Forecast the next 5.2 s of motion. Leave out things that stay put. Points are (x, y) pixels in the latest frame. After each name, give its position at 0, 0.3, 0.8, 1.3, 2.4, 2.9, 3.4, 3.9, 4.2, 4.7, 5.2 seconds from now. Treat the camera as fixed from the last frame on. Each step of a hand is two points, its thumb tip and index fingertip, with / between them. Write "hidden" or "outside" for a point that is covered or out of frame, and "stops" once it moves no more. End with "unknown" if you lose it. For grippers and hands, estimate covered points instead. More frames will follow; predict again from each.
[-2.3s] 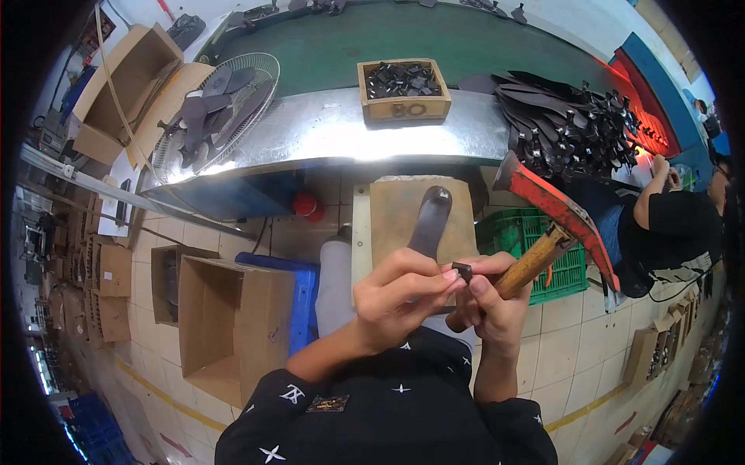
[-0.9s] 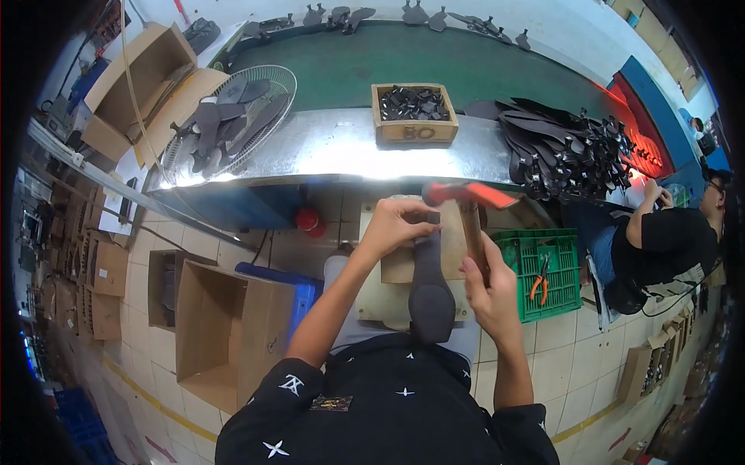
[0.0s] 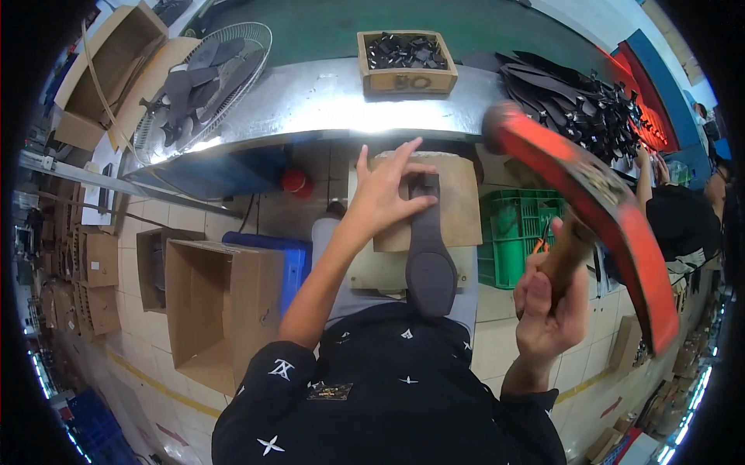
red-headed hammer with wooden handle: (576, 238) (510, 208) (447, 224) (447, 224) (447, 224) (447, 224) (447, 224) (554, 309) (565, 328) (598, 271) (591, 233)
dark high-heel shoe sole: (428, 248) (435, 252) (438, 355) (449, 375) (213, 37) (185, 80) stops
dark high-heel shoe sole: hidden hidden hidden hidden hidden (681, 88) (430, 269) (429, 227) (426, 215) stops
small black heel tip: (430, 181) (433, 196) (453, 246) (476, 315) hidden hidden hidden hidden hidden hidden hidden
small black heel tip: hidden hidden hidden hidden hidden hidden hidden hidden hidden (459, 79) (511, 263)
left hand: (432, 203)/(420, 143) (424, 207)/(431, 190) (453, 312)/(430, 321) (471, 335)/(480, 341) (149, 106)/(137, 108) (226, 152)/(211, 131) (446, 239)/(433, 199) (427, 148)/(386, 115) (401, 52)/(395, 47) (481, 88)/(441, 26) (486, 274)/(458, 212)
right hand: (530, 279)/(543, 234) (506, 241)/(510, 218) (481, 283)/(441, 267) (515, 308)/(455, 314) (630, 101)/(646, 106) (668, 78)/(670, 65) (449, 247)/(491, 188) (521, 317)/(527, 301) (542, 323)/(546, 313) (569, 274)/(571, 240) (511, 277)/(511, 249)

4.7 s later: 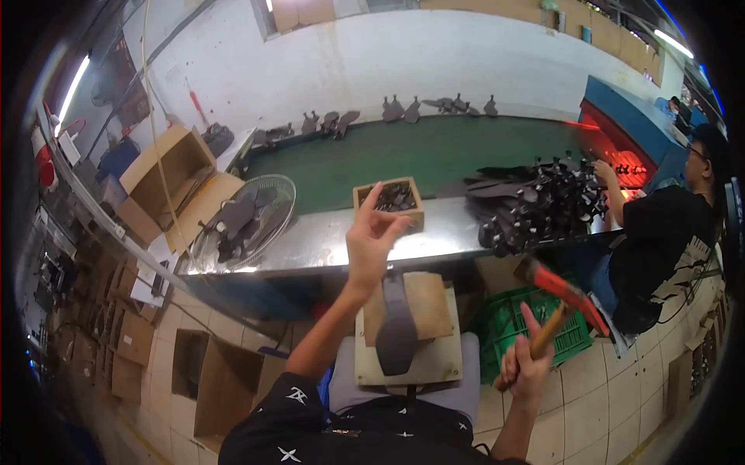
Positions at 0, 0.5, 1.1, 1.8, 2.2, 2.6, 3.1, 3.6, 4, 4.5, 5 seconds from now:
red-headed hammer with wooden handle: (552, 325) (480, 290) (471, 295) (437, 257) (418, 263) (417, 270) (434, 271) (428, 301) (464, 314) (442, 303) (404, 315)
dark high-heel shoe sole: (396, 325) (396, 325) (396, 325) (410, 334) (412, 339) (414, 341) (415, 343) (414, 348) (417, 347) (417, 349) (410, 420)
small black heel tip: (395, 219) (411, 320) (419, 331) (409, 278) (403, 285) (403, 287) (406, 290) (406, 292) (405, 292) (405, 293) (398, 355)
left hand: (408, 221)/(380, 185) (403, 332)/(347, 285) (408, 362)/(413, 359) (404, 289)/(401, 278) (407, 296)/(402, 286) (406, 297)/(403, 284) (406, 298)/(406, 284) (403, 301)/(405, 288) (408, 309)/(378, 258) (401, 307)/(402, 291) (396, 364)/(384, 381)
right hand: (519, 336)/(522, 310) (422, 333)/(423, 316) (428, 330)/(424, 327) (418, 285)/(415, 280) (410, 282)/(405, 276) (411, 289)/(406, 278) (430, 302)/(428, 291) (430, 328)/(435, 306) (439, 338)/(444, 312) (441, 326)/(441, 302) (417, 334)/(413, 312)

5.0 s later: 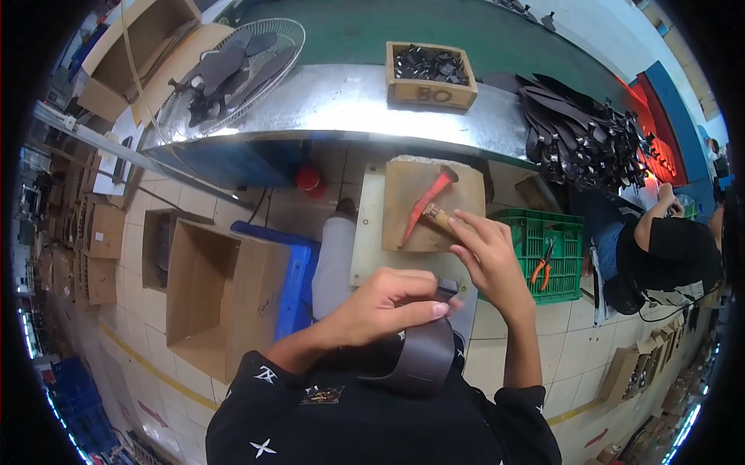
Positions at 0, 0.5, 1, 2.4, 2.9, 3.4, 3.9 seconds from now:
red-headed hammer with wooden handle: (442, 219) (450, 224) (450, 224) (469, 237) (477, 302) (528, 276) (528, 275)
dark high-heel shoe sole: (424, 352) (421, 359) (196, 85) (215, 65) stops
dark high-heel shoe sole: hidden hidden hidden (425, 245) (427, 223) stops
small black heel tip: (447, 287) (477, 322) hidden hidden hidden hidden hidden
left hand: (447, 303)/(419, 318) (446, 319)/(464, 333) (159, 79)/(176, 74) (453, 176)/(454, 153) (409, 66)/(407, 63) (430, 53)/(425, 50) (421, 58)/(422, 55)
right hand: (455, 248)/(456, 219) (480, 340)/(482, 315) (651, 130)/(655, 137) (497, 266)/(502, 247) (466, 312)/(468, 305) (514, 267)/(513, 255) (511, 258)/(510, 246)

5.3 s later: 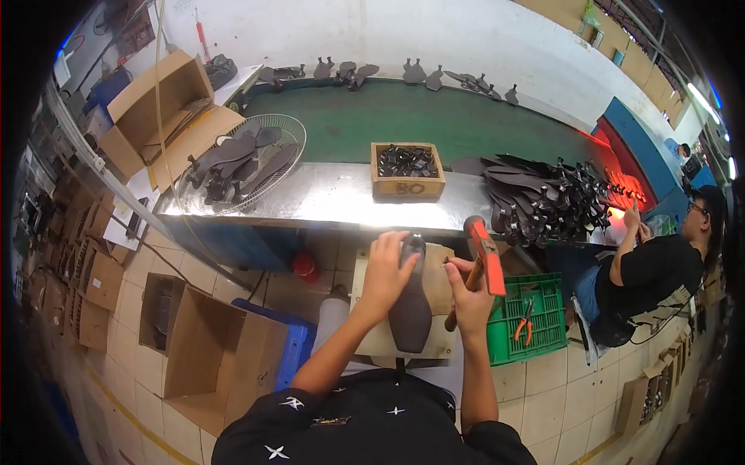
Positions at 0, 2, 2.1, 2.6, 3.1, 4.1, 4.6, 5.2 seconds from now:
red-headed hammer with wooden handle: (477, 270) (526, 293) (530, 309) (457, 282) (464, 271) (433, 282) stops
dark high-heel shoe sole: (411, 296) (417, 318) (417, 315) (414, 316) (421, 321) (413, 388) (419, 391) (418, 397)
small black heel tip: (448, 263) (421, 266) (422, 265) (419, 265) (427, 287) (438, 333) (440, 338) (441, 344)
left hand: (414, 257)/(405, 233) (418, 281)/(420, 250) (420, 284)/(416, 238) (415, 278)/(417, 257) (417, 292)/(422, 281) (427, 343)/(438, 358) (431, 348)/(442, 363) (430, 355)/(438, 368)
right hand: (449, 269)/(451, 261) (503, 315)/(497, 305) (514, 327)/(505, 302) (449, 304)/(457, 280) (458, 283)/(462, 264) (459, 323)/(421, 332) (459, 324)/(423, 338) (461, 322)/(426, 345)

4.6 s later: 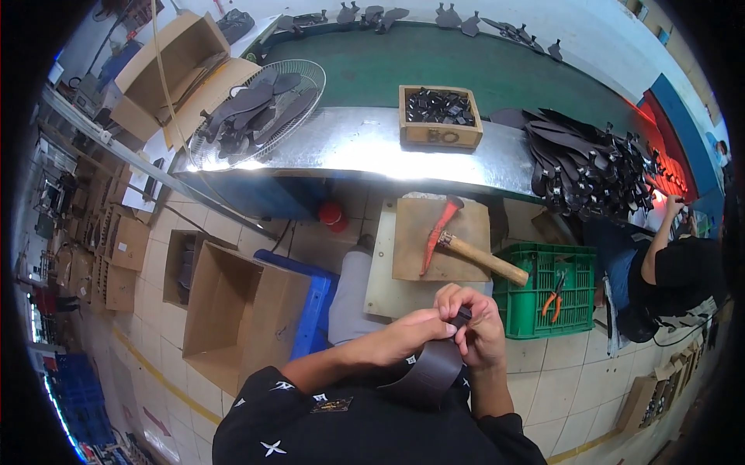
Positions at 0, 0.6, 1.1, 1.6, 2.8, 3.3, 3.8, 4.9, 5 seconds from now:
red-headed hammer with wooden handle: (462, 248) (462, 248) (462, 248) (470, 254) hidden hidden (453, 233) (485, 270) (485, 270)
dark high-heel shoe sole: (433, 369) (431, 376) (428, 379) (424, 331) (475, 259) (474, 247) (248, 115) (243, 99) (243, 99)
dark high-heel shoe sole: hidden hidden hidden hidden hidden hidden hidden (508, 186) (404, 287)
small black heel tip: (463, 315) (463, 323) (461, 325) (440, 269) hidden hidden hidden hidden hidden
left hand: (452, 327)/(462, 344) (449, 335)/(456, 350) (448, 335)/(456, 351) (436, 289)/(445, 278) (464, 242)/(466, 208) (465, 228)/(464, 214) (190, 100)/(173, 112) (467, 210)/(464, 132) (454, 243)/(456, 166)
right hand: (486, 304)/(444, 313) (489, 302)/(446, 322) (492, 312)/(442, 325) (485, 286)/(503, 245) (522, 301)/(521, 289) (533, 244)/(532, 232) (466, 271)/(479, 247) (523, 192)/(503, 174) (475, 231)/(464, 189)

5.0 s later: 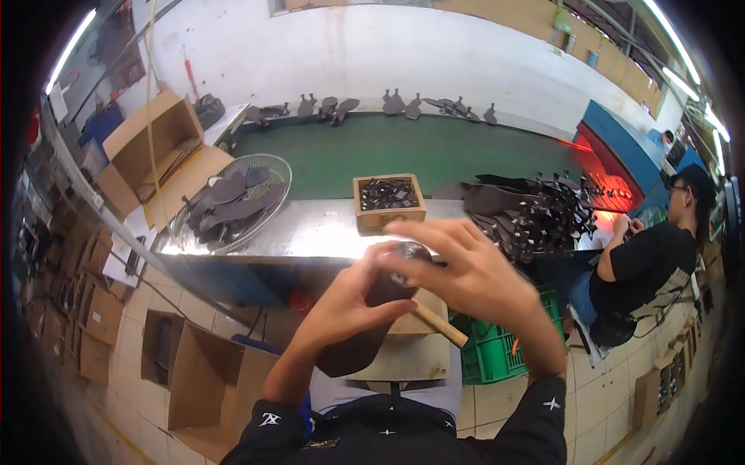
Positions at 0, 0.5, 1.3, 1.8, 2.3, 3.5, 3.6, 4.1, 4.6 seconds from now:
red-headed hammer with wooden handle: (428, 316) (471, 322) (479, 364) (521, 295) (498, 299) (418, 263) (414, 266) (430, 273) (441, 295)
dark high-heel shoe sole: (367, 320) (387, 321) (403, 329) (403, 329) (403, 329) (399, 338) (399, 342) stops
small black heel tip: hidden hidden hidden (453, 290) (446, 323) (399, 281) (397, 283) (398, 286) (399, 291)
left hand: (405, 301)/(399, 245) (397, 277)/(395, 257) (387, 192)/(385, 183) (436, 294)/(434, 266) (429, 333)/(442, 312) (404, 293)/(399, 282) (402, 295)/(397, 283) (398, 294)/(398, 283) (398, 300)/(395, 280)
right hand: (417, 288)/(403, 259) (477, 352)/(484, 352) (467, 370)/(466, 370) (479, 311)/(474, 295) (452, 320)/(449, 316) (405, 283)/(405, 276) (403, 287)/(404, 279) (424, 297)/(427, 283) (440, 322)/(444, 295)

